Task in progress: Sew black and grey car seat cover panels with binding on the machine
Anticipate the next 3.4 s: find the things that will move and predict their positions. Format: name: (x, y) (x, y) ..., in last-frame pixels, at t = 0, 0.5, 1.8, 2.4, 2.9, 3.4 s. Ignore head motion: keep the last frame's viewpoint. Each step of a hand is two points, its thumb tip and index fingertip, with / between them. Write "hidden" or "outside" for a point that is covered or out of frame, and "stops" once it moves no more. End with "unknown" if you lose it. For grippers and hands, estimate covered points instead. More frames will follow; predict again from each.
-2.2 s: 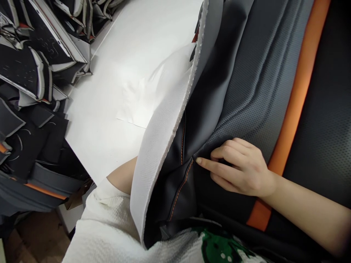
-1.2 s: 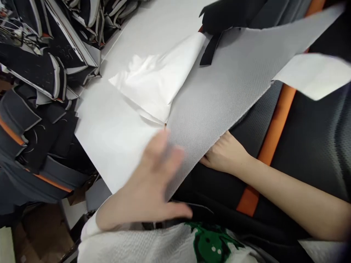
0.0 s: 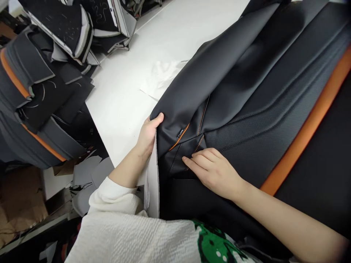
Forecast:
black seat cover with orange stripe: (261, 128) (264, 132) (214, 146) (218, 146) (245, 156) (217, 160)
left hand: (164, 112)/(166, 110) (164, 112)/(165, 107) (297, 169)/(319, 148) (284, 199)/(310, 176) (280, 194)/(305, 180) (275, 214)/(313, 205)
right hand: (194, 165)/(183, 159) (187, 161)/(182, 152) unknown

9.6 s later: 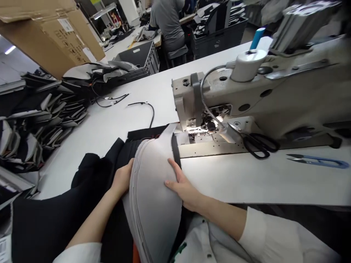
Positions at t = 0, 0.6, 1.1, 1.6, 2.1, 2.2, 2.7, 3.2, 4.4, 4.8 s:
black seat cover with orange stripe: (110, 212) (110, 212) (118, 195) (123, 198) (132, 193) (133, 190) (133, 194) (134, 191) (136, 182) (134, 186)
curved grey fabric panels: (156, 194) (148, 209) (160, 206) (165, 210) (171, 208) (170, 206) (173, 207) (174, 206) (176, 197) (175, 201)
right hand: (163, 182)/(166, 162) (179, 213)/(177, 215) (183, 198)/(185, 203) (188, 205)/(184, 202) (197, 207)/(190, 201) (198, 207)/(191, 201) (199, 206)/(192, 199) (200, 202)/(194, 199) (203, 177)/(208, 180) (197, 156)/(196, 154)

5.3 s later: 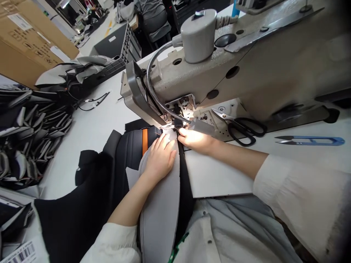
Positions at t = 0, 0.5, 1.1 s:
black seat cover with orange stripe: (118, 191) (121, 195) (121, 199)
right hand: (180, 136)/(182, 138) (188, 165)/(190, 160) (186, 172)/(184, 165)

